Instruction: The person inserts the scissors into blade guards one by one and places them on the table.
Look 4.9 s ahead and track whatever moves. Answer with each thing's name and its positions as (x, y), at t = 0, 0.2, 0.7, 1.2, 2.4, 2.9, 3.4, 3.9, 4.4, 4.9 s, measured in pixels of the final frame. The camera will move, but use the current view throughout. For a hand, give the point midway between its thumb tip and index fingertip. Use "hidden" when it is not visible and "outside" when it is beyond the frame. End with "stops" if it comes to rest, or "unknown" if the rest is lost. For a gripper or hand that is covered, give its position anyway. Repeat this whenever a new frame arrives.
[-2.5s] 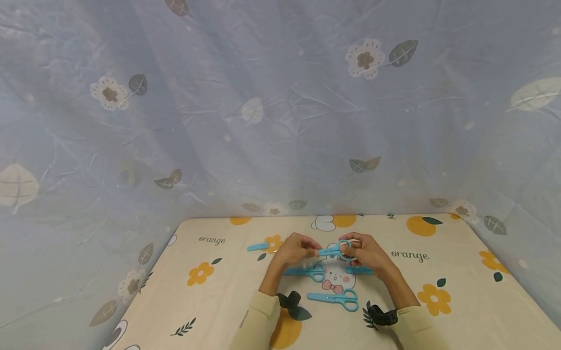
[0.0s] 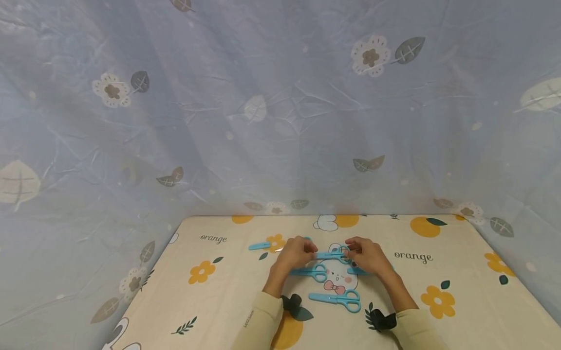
left hand: (315, 254) (316, 254) (317, 254) (314, 249) (289, 238) (277, 237) (267, 235) (264, 238) (261, 238) (260, 241)
right hand: (344, 247) (343, 247) (344, 246) (349, 243) (344, 242) (333, 238) (321, 236) (311, 237) (304, 235) (302, 238)

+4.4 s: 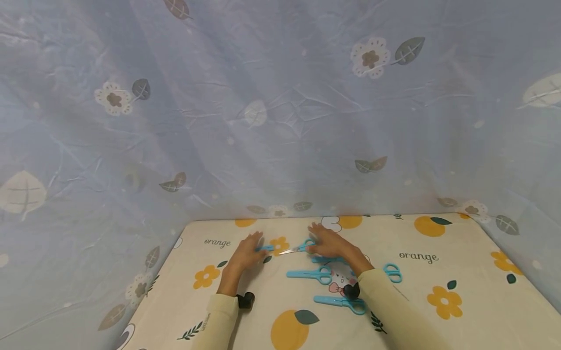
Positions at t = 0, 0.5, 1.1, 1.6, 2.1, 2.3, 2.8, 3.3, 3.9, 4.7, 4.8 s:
left hand: (264, 241) (263, 244) (263, 245) (263, 246) (262, 248) (261, 249) (262, 252) (264, 253) (262, 250) stops
right hand: (307, 237) (305, 240) (305, 242) (305, 245) (305, 247) (304, 248) (305, 250) (306, 248) (305, 243) (310, 239) (312, 238)

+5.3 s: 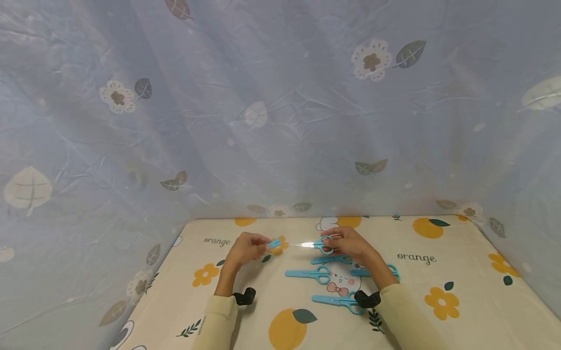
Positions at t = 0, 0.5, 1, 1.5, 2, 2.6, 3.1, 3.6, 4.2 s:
blue-handled scissors: (316, 245) (331, 245) (338, 248) (343, 248) stops
blue blade guard: (273, 244) (280, 245) (286, 244) (292, 244) (298, 245) (302, 244) (305, 245) stops
left hand: (269, 244) (276, 245) (282, 243) (287, 244) (293, 244) (297, 244) (301, 245) stops
right hand: (322, 237) (336, 238) (346, 240) (351, 240) (354, 239) stops

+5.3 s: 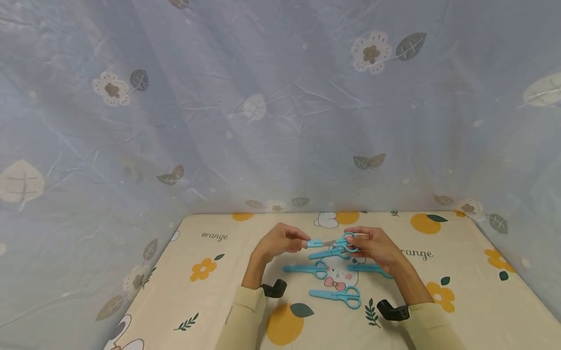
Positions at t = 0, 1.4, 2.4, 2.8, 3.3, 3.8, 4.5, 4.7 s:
blue blade guard: (313, 244) (319, 242) (320, 243) (321, 243) (323, 244) stops
left hand: (307, 241) (313, 240) (314, 240) (314, 241) (316, 241) (318, 242) stops

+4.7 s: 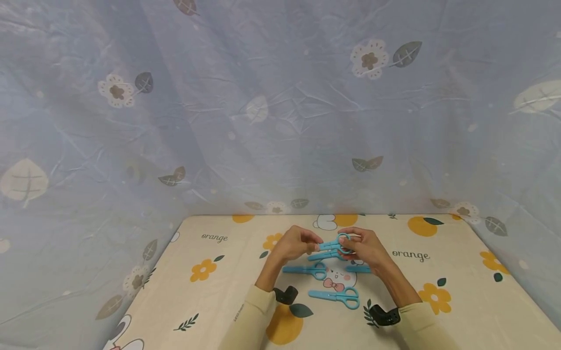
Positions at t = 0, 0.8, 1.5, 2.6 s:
blue-handled scissors: (335, 245) (333, 249) (327, 250) (296, 252)
blue blade guard: (324, 246) (322, 249) (315, 251) (287, 252)
left hand: (319, 245) (314, 246) (306, 248) (280, 251)
right hand: (338, 234) (337, 240) (343, 246) (361, 251)

